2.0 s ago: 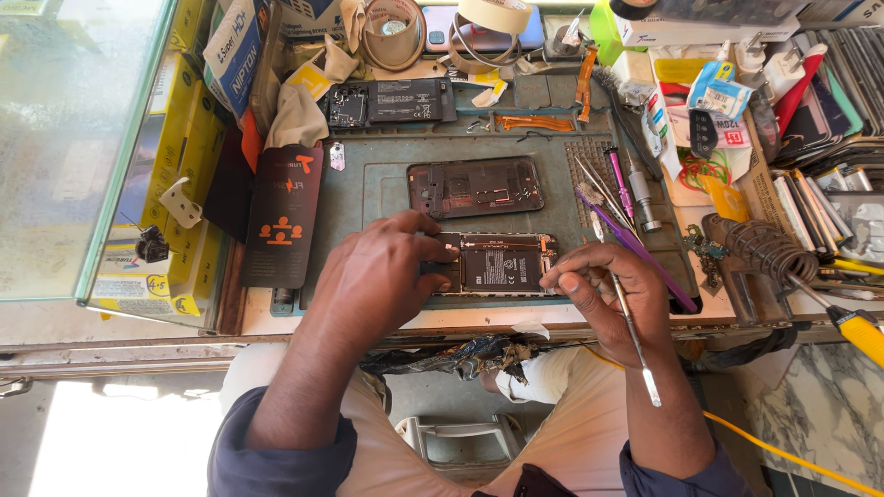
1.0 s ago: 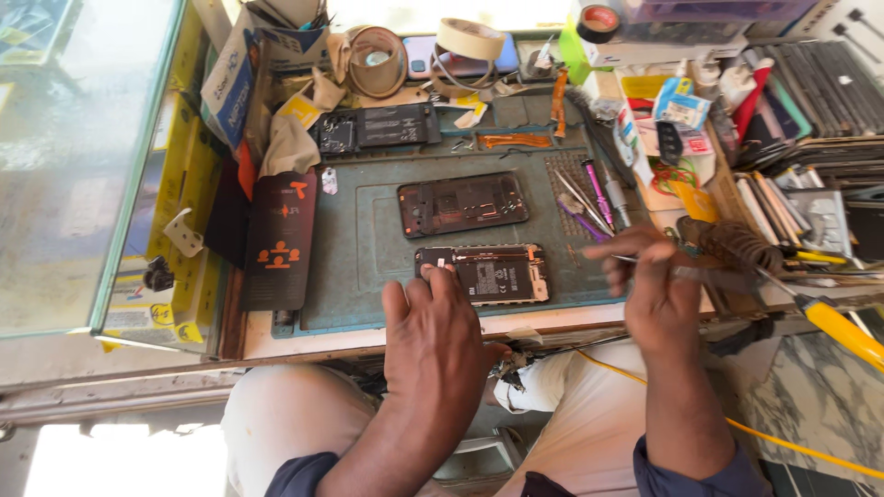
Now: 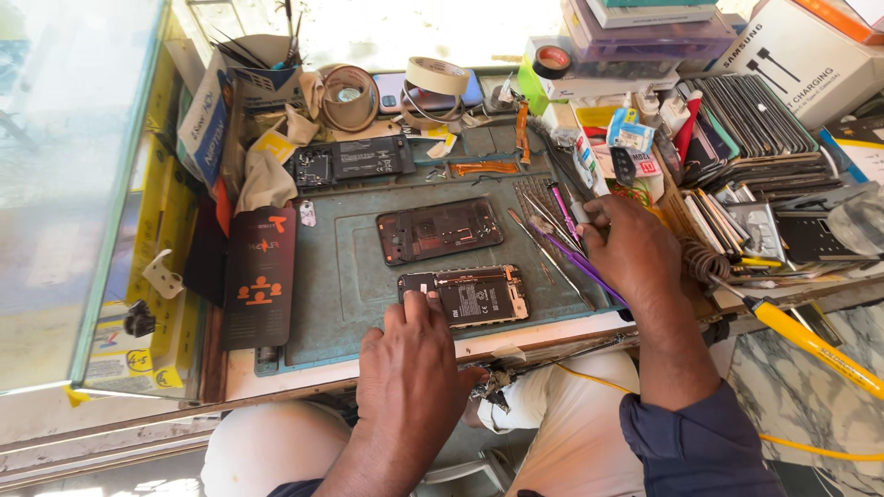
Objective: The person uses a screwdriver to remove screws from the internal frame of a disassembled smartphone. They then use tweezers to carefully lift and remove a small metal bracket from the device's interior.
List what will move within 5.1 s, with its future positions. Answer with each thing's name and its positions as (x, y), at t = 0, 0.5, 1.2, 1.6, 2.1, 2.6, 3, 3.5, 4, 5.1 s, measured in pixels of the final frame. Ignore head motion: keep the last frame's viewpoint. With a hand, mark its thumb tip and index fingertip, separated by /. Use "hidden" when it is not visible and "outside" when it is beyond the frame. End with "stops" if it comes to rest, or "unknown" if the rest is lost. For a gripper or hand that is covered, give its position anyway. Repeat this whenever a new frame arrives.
silver precision screwdriver: (579, 210) (582, 192) (534, 152) (525, 159) (527, 163) (518, 170) (508, 178) (506, 182) (447, 233) (436, 240)
left hand: (480, 381)/(425, 290) (480, 383)/(423, 290) (480, 372)/(431, 286) (477, 366)/(433, 285) (474, 363)/(435, 288) (475, 359)/(434, 291) (472, 354)/(436, 295) (469, 358)/(440, 304) (453, 360)/(433, 310) (447, 362)/(431, 305)
right hand: (585, 230)/(591, 211) (606, 192)/(595, 178) (517, 169)/(534, 145) (511, 181)/(539, 122) (510, 177)/(541, 118) (504, 183)/(526, 127) (493, 192)/(511, 136) (499, 192)/(519, 134) (446, 249)/(440, 191) (439, 258)/(431, 204)

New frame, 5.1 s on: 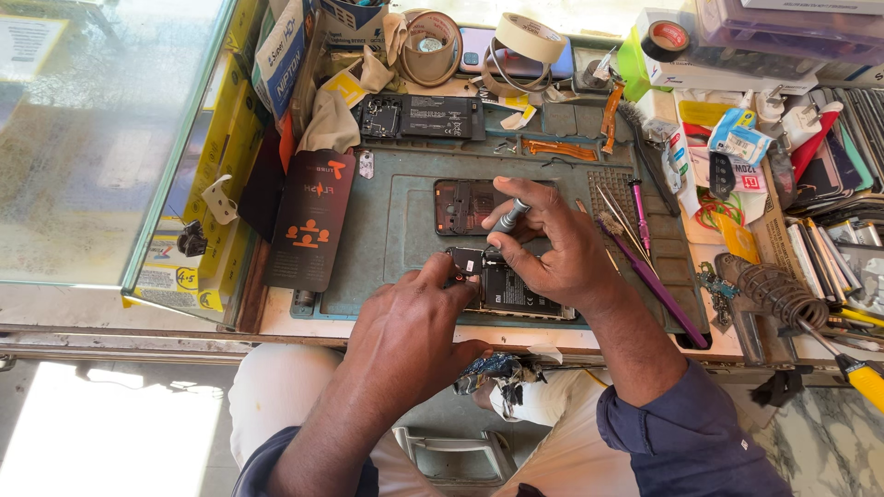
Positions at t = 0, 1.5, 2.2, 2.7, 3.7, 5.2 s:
right hand: (494, 240)/(502, 181) (486, 246)/(498, 188) (492, 235)/(505, 170) (494, 232)/(509, 169) (494, 227)/(511, 162) (497, 233)/(499, 181)

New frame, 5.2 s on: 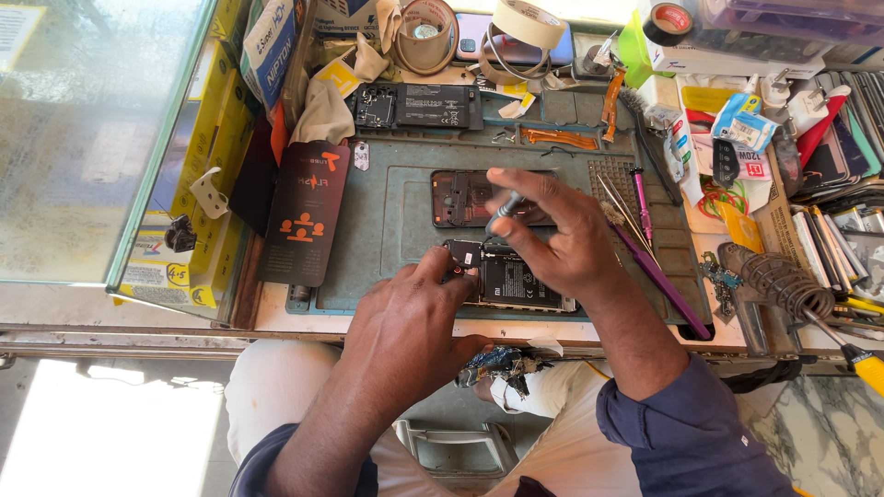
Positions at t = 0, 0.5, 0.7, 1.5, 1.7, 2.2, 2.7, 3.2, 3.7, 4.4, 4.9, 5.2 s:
silver precision screwdriver: (503, 213) (507, 209) (502, 215) (504, 211) (508, 209) (517, 202) (586, 160) (583, 159) (581, 161) (523, 207) (498, 246) (495, 249)
left hand: (481, 347)/(477, 283) (482, 347)/(478, 281) (481, 346)/(477, 280) (481, 347)/(477, 282) (483, 347)/(476, 284) (484, 348)/(480, 284) (482, 346)/(480, 280) (484, 346)/(480, 280) (481, 348)/(479, 283) (480, 343)/(467, 285) (456, 346)/(462, 293) (458, 346)/(461, 293)
right hand: (495, 226)/(496, 173) (490, 226)/(496, 174) (498, 228)/(493, 174) (495, 231)/(496, 172) (492, 228)/(496, 169) (503, 218)/(527, 145) (571, 164)/(643, 110) (564, 162)/(612, 111) (563, 167)/(606, 115) (523, 213)/(536, 144) (502, 263)/(491, 199) (499, 265)/(489, 204)

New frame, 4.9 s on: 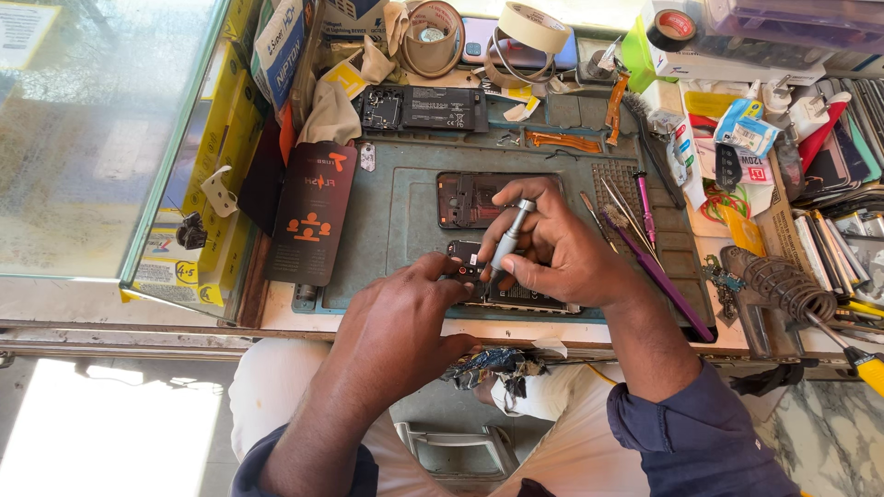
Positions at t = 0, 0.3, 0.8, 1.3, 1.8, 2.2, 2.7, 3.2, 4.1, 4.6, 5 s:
silver precision screwdriver: (506, 247) (503, 251) (503, 251) (503, 250) (507, 255) (501, 279) (509, 287) (509, 289) (511, 285) (502, 289) (510, 278)
right hand: (509, 264)/(499, 201) (506, 266)/(497, 206) (504, 268)/(495, 209) (505, 269)/(495, 210) (494, 285)/(494, 224) (498, 302)/(489, 250) (498, 309)/(501, 246) (509, 303)/(505, 250) (501, 294)/(513, 234) (485, 305)/(492, 251) (492, 297)/(504, 232)

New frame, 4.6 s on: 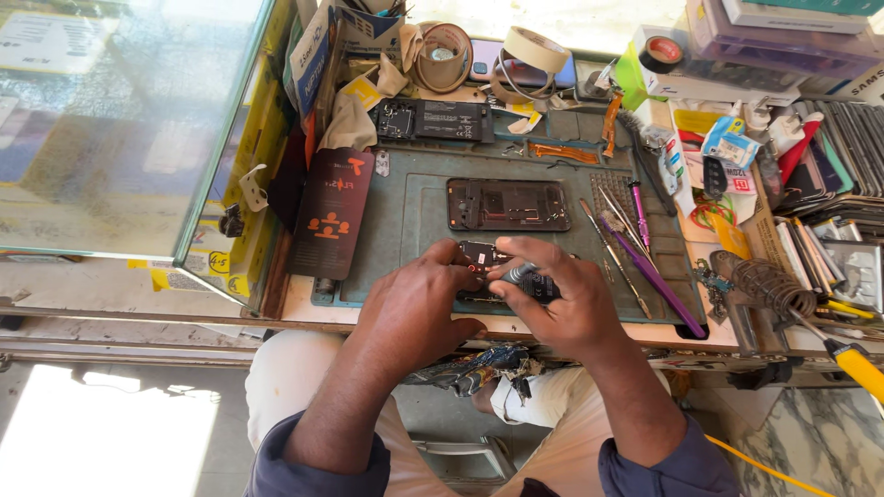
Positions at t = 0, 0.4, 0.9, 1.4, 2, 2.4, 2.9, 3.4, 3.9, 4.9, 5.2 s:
silver precision screwdriver: (512, 275) (519, 267) (520, 271) (513, 281) (595, 187) (579, 193) (589, 189) (516, 188) (496, 208) stops
left hand: (478, 334)/(476, 288) (479, 335)/(476, 289) (477, 334)/(475, 292) (480, 331)/(480, 286) (483, 329)/(480, 281) (479, 331)/(475, 279) (478, 328)/(471, 288) (466, 330)/(465, 291) (459, 329)/(463, 284) (477, 325)/(462, 254) (478, 331)/(463, 255)
right hand: (496, 291)/(504, 239) (502, 285)/(514, 224) (509, 287)/(513, 228) (495, 298)/(507, 240) (574, 195)/(617, 133) (559, 201)/(588, 144) (566, 197)/(612, 136) (499, 197)/(524, 131) (484, 224)/(507, 145) (482, 216)/(505, 160) (483, 217)/(508, 160)

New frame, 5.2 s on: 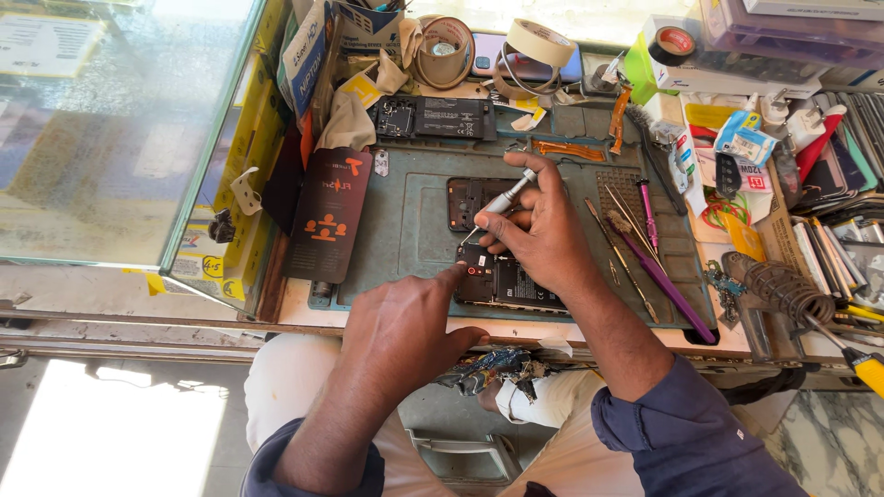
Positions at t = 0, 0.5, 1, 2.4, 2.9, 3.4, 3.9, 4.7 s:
silver precision screwdriver: (499, 204) (492, 211) (492, 211) (493, 213) (497, 212) (490, 218) (475, 234) (490, 227)
right hand: (483, 219)/(510, 160) (476, 226)/(498, 166) (477, 226)/(498, 163) (476, 231)/(501, 162) (480, 229)/(505, 160) (473, 235)/(497, 163) (472, 253)/(463, 196) (466, 241)/(476, 192)

